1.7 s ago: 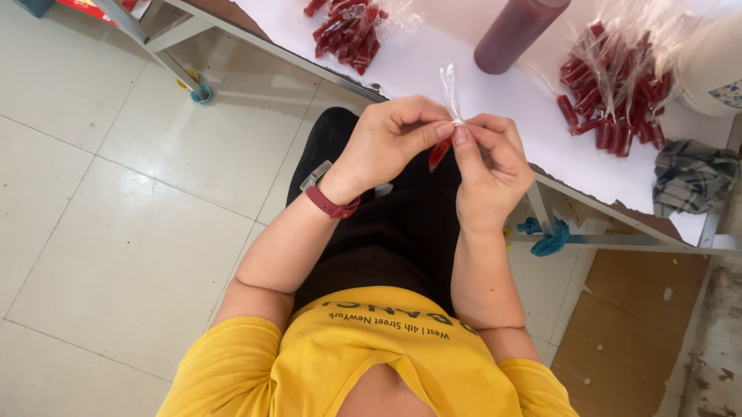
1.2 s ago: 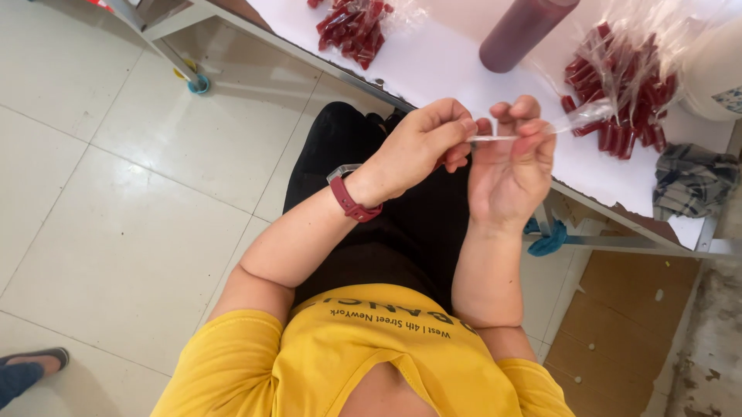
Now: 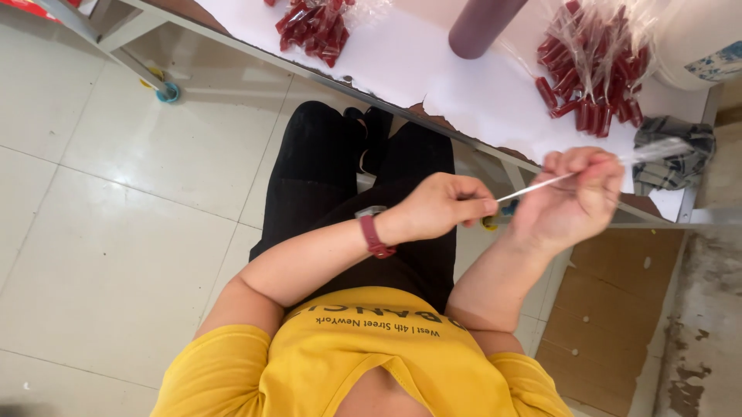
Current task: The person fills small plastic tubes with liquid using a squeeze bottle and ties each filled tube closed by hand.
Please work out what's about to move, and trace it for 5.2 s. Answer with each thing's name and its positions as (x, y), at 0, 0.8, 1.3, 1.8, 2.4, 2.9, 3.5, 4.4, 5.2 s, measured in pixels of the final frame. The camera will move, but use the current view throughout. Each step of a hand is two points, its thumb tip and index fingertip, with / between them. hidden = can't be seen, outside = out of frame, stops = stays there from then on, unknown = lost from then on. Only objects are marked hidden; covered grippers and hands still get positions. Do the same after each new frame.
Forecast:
small plastic tube of red liquid: hidden hidden outside (394, 68) (412, 123) (450, 147) (413, 101) (426, 122) (428, 138)
left hand: (495, 205)/(494, 211) (371, 143)/(381, 129) (341, 114)/(350, 100) (402, 96)/(401, 60) (443, 91)/(453, 105) (454, 123)/(469, 137) (405, 80)/(419, 84) (431, 106)/(435, 104) (413, 148)/(405, 148)
right hand: (610, 157)/(593, 160) (448, 54)/(451, 56) outside (423, 10)/(414, 5) (466, 48)/(451, 49) (515, 43)/(491, 45) (421, 119)/(425, 97) (467, 120)/(427, 106) (443, 146)/(443, 128)

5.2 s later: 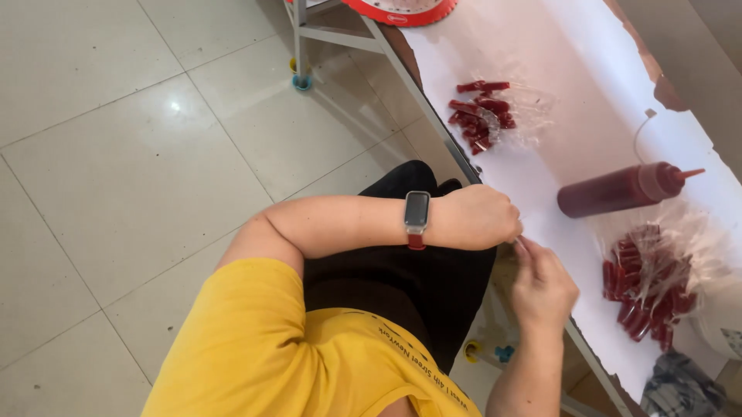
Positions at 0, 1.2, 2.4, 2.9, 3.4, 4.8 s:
small plastic tube of red liquid: (517, 237) (484, 260) (502, 217) (488, 226) (499, 231) (515, 230)
left hand: (503, 237)/(496, 233) (467, 256)/(472, 258) (488, 229)/(488, 223) (486, 215)/(486, 212) (498, 219)/(485, 218) (532, 211)/(541, 206)
right hand: (522, 251)/(531, 237) (624, 307)/(628, 304) (493, 228)/(496, 221) (479, 247)/(480, 246) (542, 252)/(535, 248) (551, 234)/(571, 221)

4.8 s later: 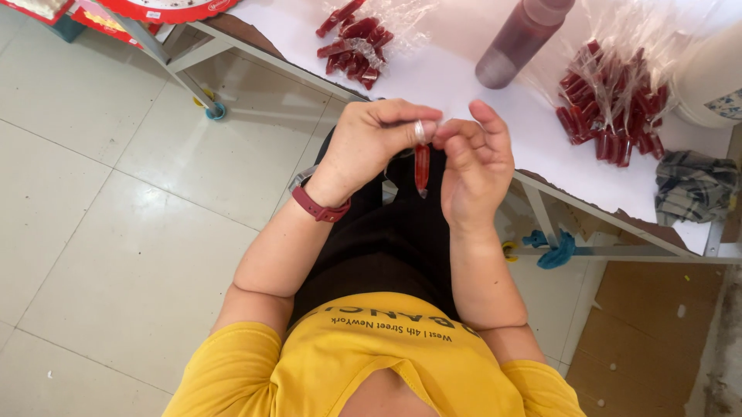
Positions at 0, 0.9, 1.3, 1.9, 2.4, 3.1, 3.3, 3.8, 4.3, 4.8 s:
small plastic tube of red liquid: (422, 156) (434, 128) (423, 150) (451, 153) (519, 217) hidden hidden hidden hidden hidden
small plastic tube of red liquid: hidden hidden hidden hidden hidden hidden hidden (344, 56) (401, 141) (425, 159)
left hand: (427, 129)/(435, 118) (428, 131)/(425, 103) (427, 128)/(427, 121) (443, 157)/(447, 152) (505, 225)/(513, 211) (388, 176)/(394, 161) (369, 155)/(377, 141) (350, 74)/(327, 37) (419, 121)/(426, 116) (425, 121)/(452, 120)
right hand: (453, 143)/(468, 117) (436, 136)/(444, 127) (441, 128)/(436, 131) (495, 131)/(487, 133) (637, 159)/(631, 160) (647, 70)/(665, 63) (423, 88)/(427, 82) (356, 25)/(353, 34) (433, 69)/(429, 67) (456, 87)/(445, 88)

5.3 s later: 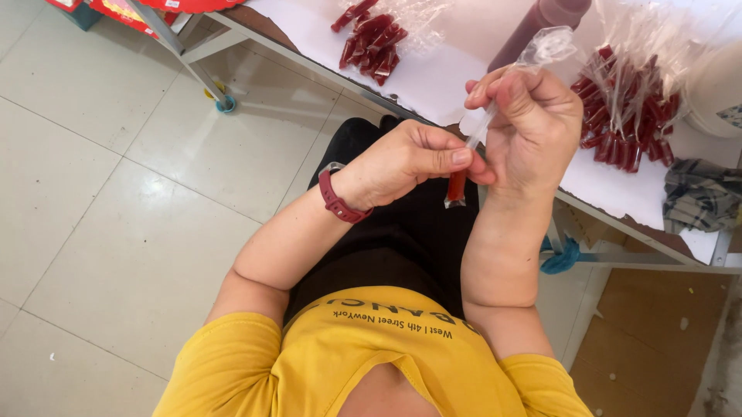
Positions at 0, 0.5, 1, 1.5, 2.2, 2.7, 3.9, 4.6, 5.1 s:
small plastic tube of red liquid: (459, 174) (438, 112) (441, 124) (448, 142) (434, 182) (390, 173) (400, 161) (397, 171) (409, 182)
left hand: (462, 152)/(474, 168) (432, 99)/(445, 98) (450, 113)/(454, 109) (454, 131)/(456, 126) (432, 169)/(438, 166) (381, 172)/(387, 172) (393, 164)/(396, 166) (393, 158)/(390, 159) (391, 174)/(385, 177)
right hand: (513, 80)/(498, 90) (443, 126)/(442, 105) (461, 132)/(458, 117) (467, 138)/(449, 128) (413, 170)/(409, 171) (453, 189)/(466, 183) (401, 166)/(405, 166) (398, 186)/(398, 186) (454, 202)/(434, 204)

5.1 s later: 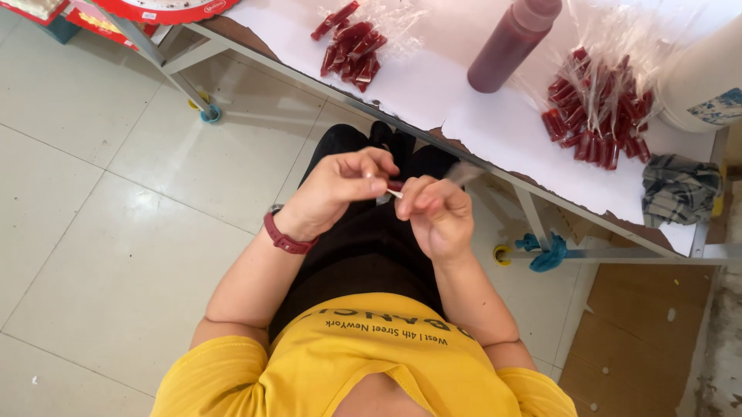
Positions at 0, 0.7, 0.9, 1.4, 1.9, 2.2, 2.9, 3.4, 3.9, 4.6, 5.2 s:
small plastic tube of red liquid: (394, 188) (431, 217) (426, 198) (413, 184) (433, 138) (416, 154) (436, 141) (416, 158) (446, 151) (462, 170) (472, 221)
left hand: (376, 181)/(371, 184) (422, 218)/(410, 208) (421, 202)/(424, 188) (436, 150)/(442, 144) (428, 137)/(432, 119) (424, 138)/(434, 113) (430, 136)/(436, 133) (434, 137)/(430, 128) (435, 146)/(418, 137) (455, 179)/(459, 177) (467, 226)/(471, 226)
right hand: (439, 205)/(420, 208) (552, 163)/(530, 175) (509, 156)/(497, 158) (461, 146)/(446, 146) (432, 148)/(437, 149) (434, 152)/(437, 147) (445, 142)/(439, 142) (457, 147)/(446, 143) (466, 171)/(456, 170) (503, 156)/(492, 157) (578, 176)/(565, 181)

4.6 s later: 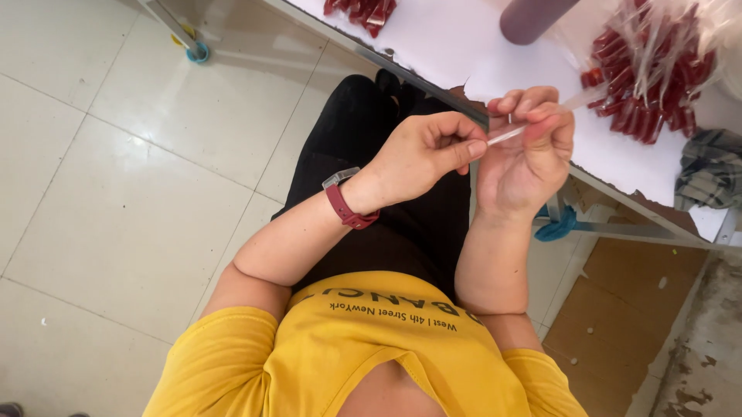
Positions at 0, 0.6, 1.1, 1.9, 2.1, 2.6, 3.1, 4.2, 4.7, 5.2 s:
small plastic tube of red liquid: (489, 140) (491, 196) hidden hidden hidden hidden hidden hidden hidden hidden
small plastic tube of red liquid: hidden hidden hidden hidden hidden outside (492, 95) (514, 136) (453, 95) (475, 103)
left hand: (479, 149)/(483, 147) (484, 201)/(488, 200) (393, 158)/(403, 145) (296, 83)/(305, 66) (278, 99)/(285, 82) (316, 38)/(324, 15) (487, 120)/(507, 95) (531, 116)/(539, 135) (447, 74)/(464, 78) (474, 79)/(482, 78)
right hand: (542, 126)/(529, 126) (619, 152)/(603, 157) (724, 60)/(706, 69) outside outside outside (593, 30)/(564, 35) (629, 28)/(595, 40) (486, 106)/(454, 99) (511, 108)/(462, 111)

